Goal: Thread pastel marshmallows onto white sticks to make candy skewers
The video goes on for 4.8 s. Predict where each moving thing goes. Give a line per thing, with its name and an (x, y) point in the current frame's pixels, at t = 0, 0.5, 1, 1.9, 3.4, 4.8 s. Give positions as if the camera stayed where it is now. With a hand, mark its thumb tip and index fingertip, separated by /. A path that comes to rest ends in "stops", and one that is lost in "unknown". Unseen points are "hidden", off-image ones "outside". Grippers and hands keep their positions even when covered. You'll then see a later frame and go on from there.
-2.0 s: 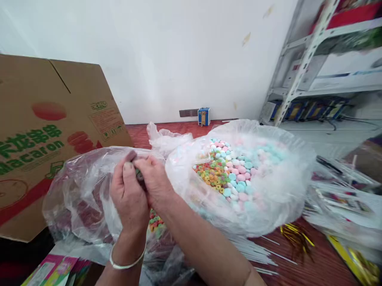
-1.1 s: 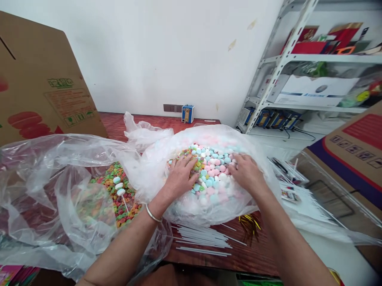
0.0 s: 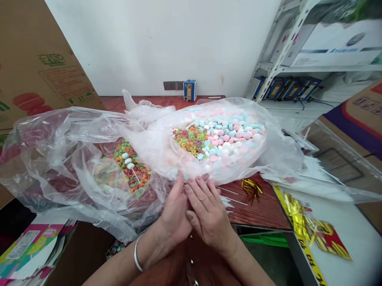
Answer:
white stick candy skewer: hidden hidden hidden (273, 174) (216, 147) (218, 153)
left hand: (179, 168)/(208, 171) (176, 199)/(178, 197) (192, 202)/(192, 198) (217, 200)/(242, 183) (211, 144)/(209, 140) (214, 146)/(208, 144)
right hand: (196, 211)/(191, 189) (205, 205)/(202, 207) (208, 204)/(204, 206) (272, 173)/(260, 175) (222, 154)/(217, 152) (227, 159)/(218, 154)

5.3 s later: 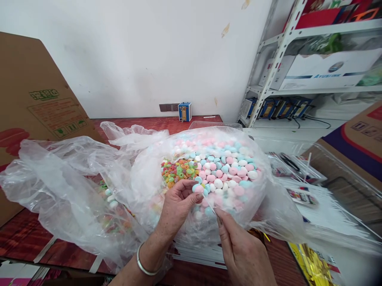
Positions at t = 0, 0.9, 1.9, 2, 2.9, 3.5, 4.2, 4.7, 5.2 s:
white stick candy skewer: (208, 203) (211, 193) (203, 187) (203, 186) (199, 185) (203, 191) (212, 200) (229, 184) (209, 160)
blue and pink marshmallow: (198, 190) (211, 191) (203, 186) (202, 184) (199, 184) (201, 189) (211, 199) (228, 181) (208, 158)
left hand: (203, 193)/(198, 184) (192, 182)/(197, 173) (191, 174)/(195, 170) (194, 177)/(199, 174) (186, 174)/(191, 174) (194, 175)/(197, 174) (210, 191)/(211, 200) (198, 180)/(199, 180) (198, 175)/(196, 171)
right hand: (223, 224)/(212, 209) (214, 196)/(212, 204) (208, 194)/(208, 200) (208, 193)/(208, 199) (208, 193)/(205, 196) (210, 200)/(203, 194) (218, 208)/(211, 205) (232, 192)/(228, 191) (217, 165)/(213, 166)

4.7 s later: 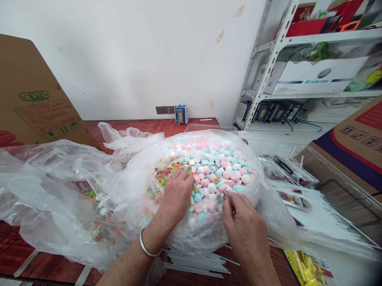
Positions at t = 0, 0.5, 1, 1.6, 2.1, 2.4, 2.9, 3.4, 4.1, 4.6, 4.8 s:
white stick candy skewer: (223, 188) (203, 164) (204, 178) (199, 198) (200, 199) (199, 198) (200, 197) (199, 192) (185, 203) (190, 201) (192, 200)
blue and pink marshmallow: (221, 186) (202, 162) (201, 170) (199, 197) (201, 199) (199, 198) (200, 197) (200, 192) (186, 204) (191, 202) (193, 201)
pastel marshmallow: hidden (189, 182) (197, 184) (185, 175) (186, 175) (188, 177) (192, 183) (193, 182) (178, 194) (184, 191) (186, 191)
left hand: (193, 184)/(194, 184) (191, 179)/(190, 175) (197, 183)/(197, 175) (189, 177)/(186, 169) (189, 178)/(186, 171) (192, 180)/(189, 174) (195, 187)/(197, 182) (166, 177)/(175, 173) (170, 186)/(173, 182) (170, 184)/(176, 176) (173, 181)/(177, 180)
right hand: (225, 197)/(222, 196) (211, 169)/(207, 170) (200, 181)/(200, 187) (206, 211)/(201, 215) (205, 211)/(202, 221) (203, 211)/(197, 220) (200, 208)/(197, 216) (204, 203)/(204, 216) (196, 216)/(195, 227) (196, 216)/(196, 227) (199, 214)/(198, 225)

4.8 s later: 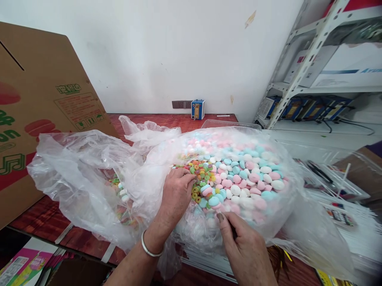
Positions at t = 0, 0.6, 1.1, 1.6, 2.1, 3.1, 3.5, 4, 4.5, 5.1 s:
white stick candy skewer: (213, 200) (211, 200) (209, 205) (226, 219) (234, 179) (250, 191) (252, 191) (243, 208) (237, 221) (235, 214)
blue and pink marshmallow: (214, 202) (213, 202) (209, 208) (225, 221) (236, 180) (251, 194) (253, 194) (245, 212) (239, 225) (237, 217)
pastel marshmallow: (206, 190) (204, 190) (204, 192) (227, 210) (229, 170) (244, 178) (248, 178) (237, 195) (229, 207) (229, 201)
pink and white marshmallow: hidden hidden hidden hidden hidden (240, 207) (230, 196) (224, 187) (219, 182) (222, 186)
left hand: (193, 178)/(197, 178) (193, 180)/(198, 179) (203, 177)/(204, 176) (227, 195)/(237, 213) (228, 181)/(230, 188) (243, 212)/(244, 195) (237, 201)/(233, 191) (232, 197)/(226, 183) (226, 190)/(220, 177) (229, 192)/(224, 183)
right hand: (221, 216)/(218, 227) (220, 216)/(216, 226) (214, 224)/(205, 216) (222, 232)/(211, 220) (241, 192)/(236, 194) (248, 205)/(240, 208) (245, 200)/(236, 203) (244, 221)/(227, 225) (241, 232)/(224, 244) (235, 224)/(218, 229)

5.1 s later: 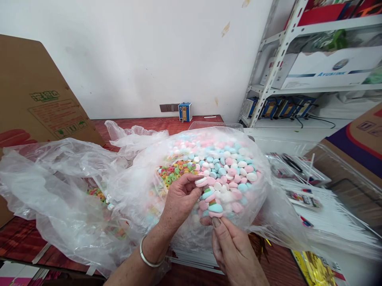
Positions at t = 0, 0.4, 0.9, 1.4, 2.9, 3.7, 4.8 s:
white stick candy skewer: (214, 207) (201, 212) (184, 224) (91, 243) outside (85, 252) (92, 255)
white stick candy skewer: (110, 206) (110, 206) (110, 206) (110, 206) (79, 170) (89, 223) (92, 229)
clear plastic bag of colorful candy rings: (78, 200) (78, 200) (78, 200) (73, 220) (52, 230) (84, 215) (82, 214)
blue and pink marshmallow: (215, 210) (202, 216) (185, 228) (90, 244) outside (85, 252) (92, 258)
pastel marshmallow: (209, 195) (198, 200) (184, 215) (87, 235) outside hidden hidden
pink and white marshmallow: (201, 182) (196, 184) (175, 200) (84, 227) hidden hidden hidden
left hand: (207, 187)/(204, 179) (195, 173)/(200, 181) (177, 195)/(184, 201) (85, 216)/(88, 221) outside (92, 214)/(101, 215) (94, 222)/(106, 220)
right hand: (213, 216)/(200, 224) (204, 226)/(196, 224) (185, 231)/(183, 232) (117, 274)/(110, 248) (87, 190)/(82, 196) (103, 180)/(109, 174) unknown

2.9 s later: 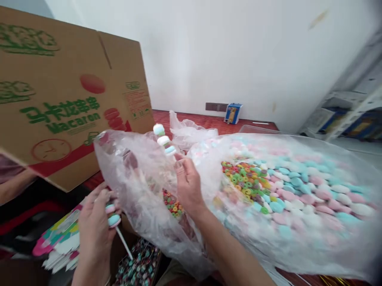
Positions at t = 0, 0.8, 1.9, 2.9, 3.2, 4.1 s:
white stick candy skewer: (115, 221) (153, 217) (153, 221) (140, 207) (155, 179) (222, 175)
white stick candy skewer: (168, 148) (155, 194) (152, 199) (132, 182) (148, 145) (225, 153)
handful of colorful candy rings: hidden hidden hidden (152, 168) (181, 166) (251, 160)
blue and pink marshmallow: (114, 221) (153, 217) (153, 223) (140, 207) (155, 179) (222, 174)
pastel marshmallow: (110, 209) hidden hidden (138, 196) (153, 165) (223, 166)
left hand: (114, 190)/(110, 186) (160, 188)/(161, 190) (156, 194)/(160, 195) (136, 176)/(138, 179) (156, 140)/(157, 147) (233, 148)/(228, 154)
right hand: (175, 167)/(169, 171) (166, 161)/(169, 157) unknown

